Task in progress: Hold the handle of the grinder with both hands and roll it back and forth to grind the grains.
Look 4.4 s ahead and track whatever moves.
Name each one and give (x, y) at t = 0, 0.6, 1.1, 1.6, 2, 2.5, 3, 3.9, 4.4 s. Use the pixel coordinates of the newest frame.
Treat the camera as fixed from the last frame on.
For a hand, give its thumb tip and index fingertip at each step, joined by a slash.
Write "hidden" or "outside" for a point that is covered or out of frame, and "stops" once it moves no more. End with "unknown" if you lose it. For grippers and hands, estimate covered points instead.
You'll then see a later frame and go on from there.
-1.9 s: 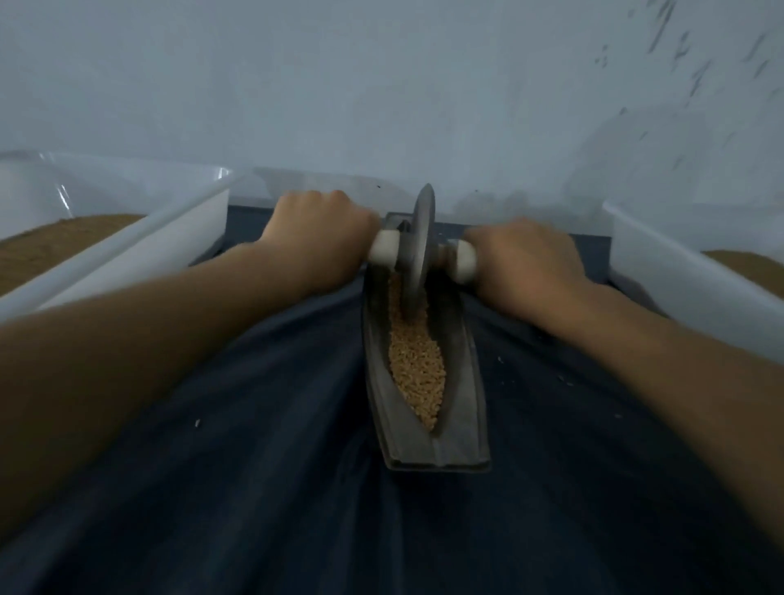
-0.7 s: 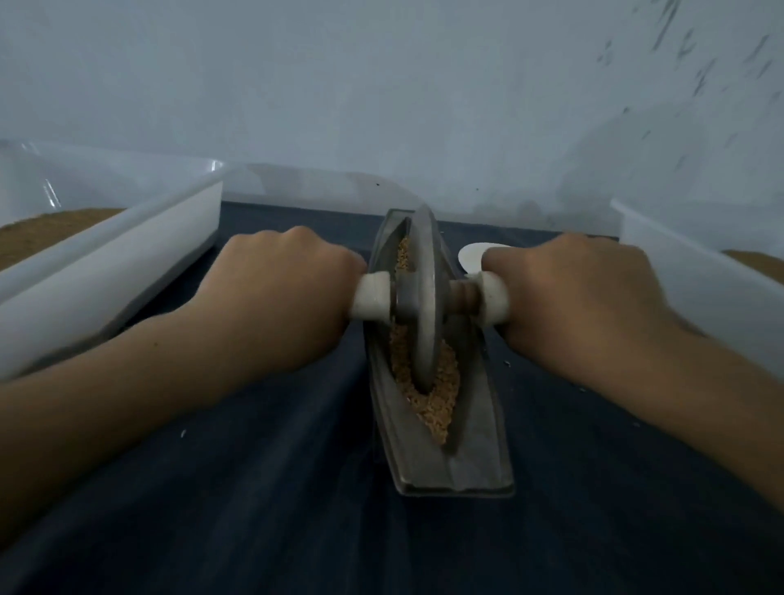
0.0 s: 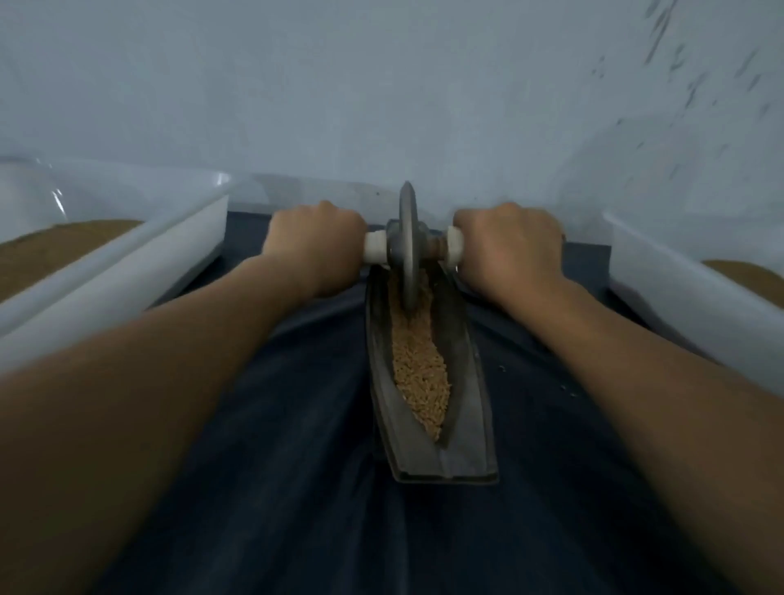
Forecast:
metal grinding wheel with white handles: (409, 247) (414, 249) (423, 255) (411, 256) (419, 251) (420, 242) (415, 252) (405, 260) (345, 214)
left hand: (348, 257)/(347, 249) (352, 256)/(351, 250) (355, 246)/(357, 240) (351, 270)/(352, 261) (355, 245)/(358, 236) (359, 233)/(361, 227) (355, 248)/(357, 241) (351, 272)/(339, 272) (331, 268)/(323, 272)
right hand: (470, 254)/(468, 247) (466, 269)/(470, 261) (461, 276)/(474, 270) (467, 274)/(469, 265) (459, 270)/(469, 262) (463, 259)/(468, 252) (470, 268)/(474, 258) (467, 275)/(450, 221) (529, 279)/(567, 286)

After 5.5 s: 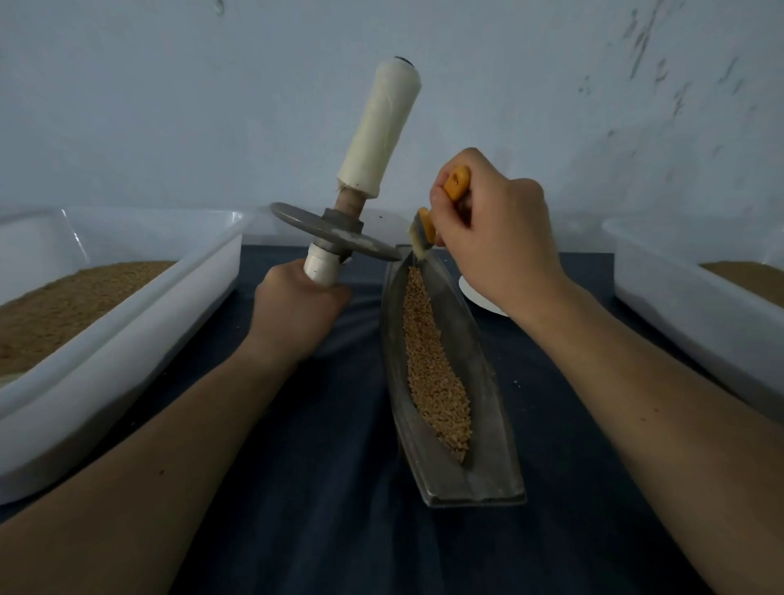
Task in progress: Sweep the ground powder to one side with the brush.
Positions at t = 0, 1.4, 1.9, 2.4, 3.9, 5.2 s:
metal grinding wheel with white handles: (337, 232) (317, 225) (320, 225) (321, 225) (326, 228) (332, 230)
orange-handled brush: (435, 215) (437, 243) (437, 271) (438, 311) (432, 269) (441, 236)
right hand: (439, 183)/(445, 193) (433, 200)/(441, 217) unknown

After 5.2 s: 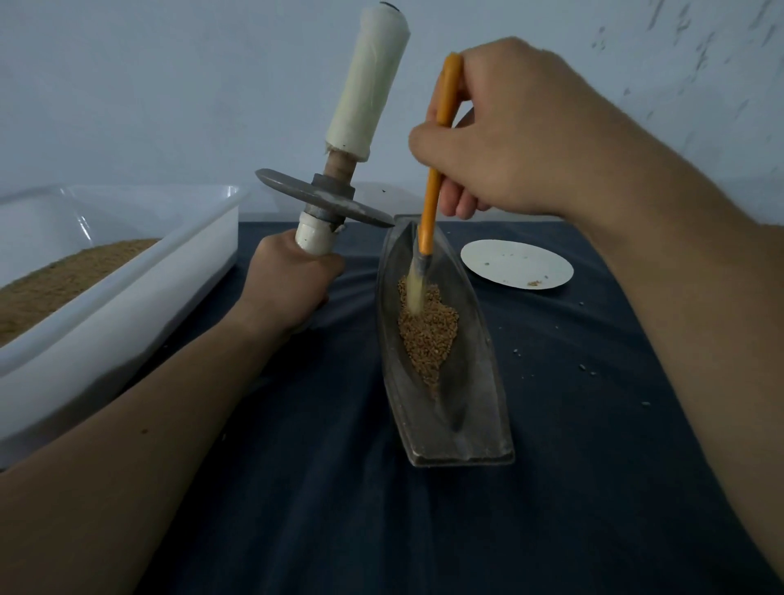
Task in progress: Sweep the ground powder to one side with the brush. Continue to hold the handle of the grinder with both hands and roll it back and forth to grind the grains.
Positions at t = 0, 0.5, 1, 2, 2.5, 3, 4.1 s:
metal grinding wheel with white handles: (326, 199) (324, 198) (329, 199) (347, 208) (397, 240) (428, 268) (428, 266)
orange-handled brush: (432, 196) (432, 207) (474, 156) (533, 288) (557, 317) stops
left hand: (336, 265)/(327, 262) (336, 263)/(327, 261) (339, 264)/(329, 261) (347, 269)/(338, 269) (357, 272)/(344, 272) (369, 283)/(365, 271) (357, 268)/(355, 262)
right hand: (420, 130)/(437, 141) (421, 158)/(436, 168) (493, 73)/(496, 98) (600, 321)/(519, 279) (521, 242)/(475, 117) (479, 281)/(498, 273) (467, 283)/(475, 277)

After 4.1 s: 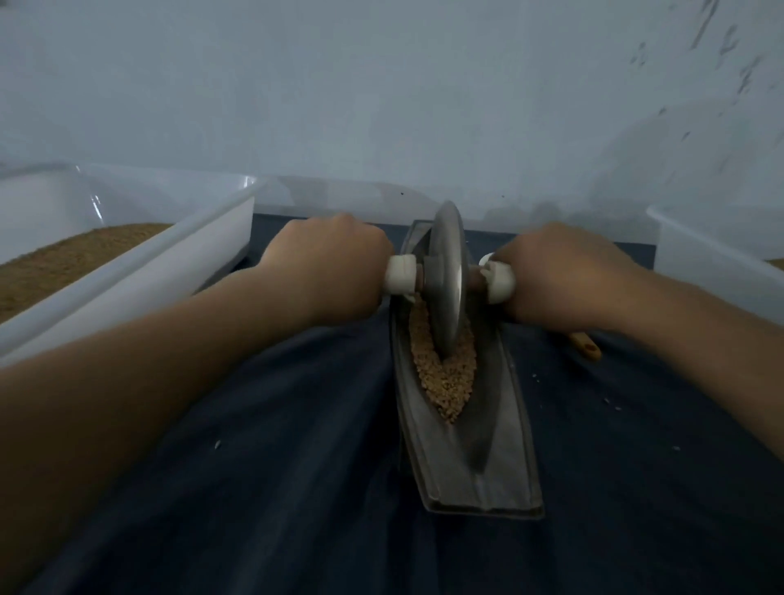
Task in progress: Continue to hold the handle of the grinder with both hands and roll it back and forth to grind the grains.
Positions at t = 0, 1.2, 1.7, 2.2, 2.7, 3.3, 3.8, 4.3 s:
metal grinding wheel with white handles: (447, 277) (469, 317) (448, 288) (448, 264) (454, 270) (451, 301) (454, 292) (447, 295)
left hand: (373, 273)/(371, 266) (370, 303)/(366, 298) (370, 295)/(371, 286) (375, 284)/(374, 274) (375, 268)/(374, 256) (368, 306)/(361, 296) (370, 300)/(367, 289) (373, 313)/(372, 298)
right hand: (487, 299)/(496, 293) (535, 350)/(562, 333) (504, 298)/(519, 288) (494, 287)/(509, 279) (498, 306)/(511, 295) (524, 346)/(509, 319) (518, 326)/(532, 310) (528, 309)/(553, 305)

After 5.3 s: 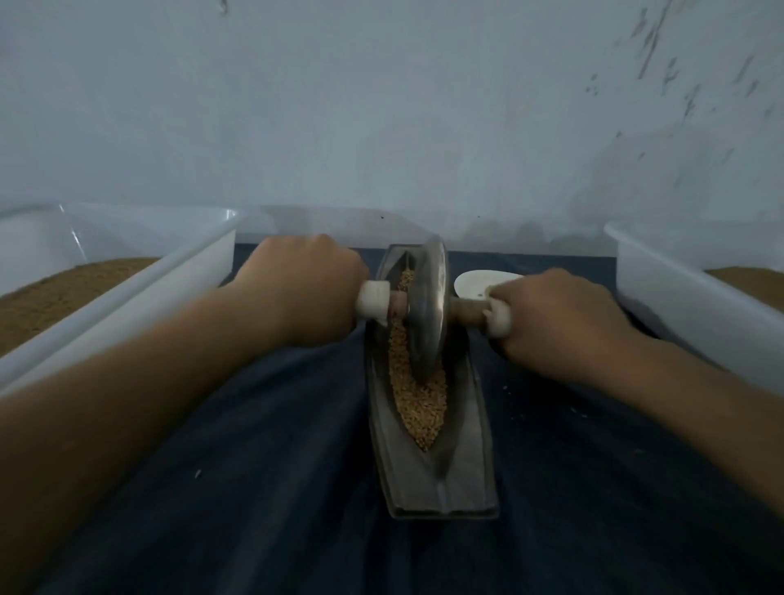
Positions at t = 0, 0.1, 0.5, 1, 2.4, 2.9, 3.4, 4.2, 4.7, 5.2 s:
metal grinding wheel with white handles: (429, 308) (429, 326) (413, 291) (410, 291) (408, 273) (416, 271) (417, 275) (420, 322) (425, 331) (421, 333)
left hand: (345, 307)/(339, 301) (338, 320)/(328, 309) (352, 307)/(347, 300) (350, 305)/(344, 297) (361, 277)/(352, 276) (357, 263)/(357, 261) (364, 266)/(362, 262) (351, 337)/(337, 326) (354, 341)/(347, 326) (342, 337)/(335, 326)
right hand: (496, 327)/(507, 321) (506, 339)/(516, 323) (488, 312)/(499, 303) (478, 299)/(488, 289) (470, 275)/(469, 270) (468, 288)/(470, 283) (463, 286)/(468, 279) (493, 330)/(512, 318) (495, 338)/(503, 320) (511, 345)/(526, 325)

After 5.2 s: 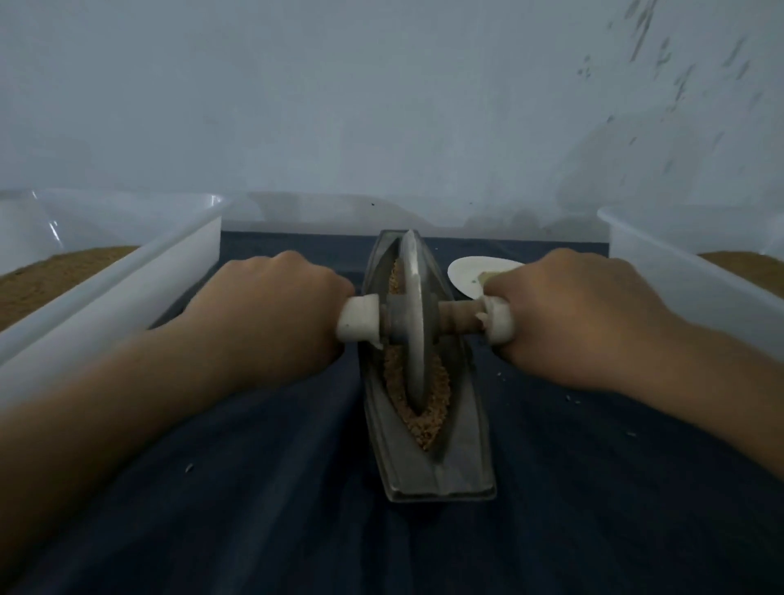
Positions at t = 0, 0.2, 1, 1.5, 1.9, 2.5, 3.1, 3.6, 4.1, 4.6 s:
metal grinding wheel with white handles: (415, 319) (410, 264) (419, 323) (434, 320) (420, 285) (421, 317) (424, 320) stops
left hand: (335, 325)/(328, 314) (347, 258)/(342, 260) (328, 333)/(319, 319) (320, 302)/(326, 295) (348, 287)/(347, 283) (333, 324)/(326, 316) (330, 326)/(327, 316) (322, 323)/(312, 312) (319, 318)/(317, 307) (325, 326)/(317, 316)
right hand: (506, 330)/(521, 310) (457, 273)/(471, 267) (505, 317)/(528, 308) (492, 343)/(502, 326) (479, 312)/(490, 303) (497, 330)/(521, 314) (498, 324)/(514, 309) (506, 339)/(522, 319) (490, 330)/(510, 315) (498, 333)/(521, 321)

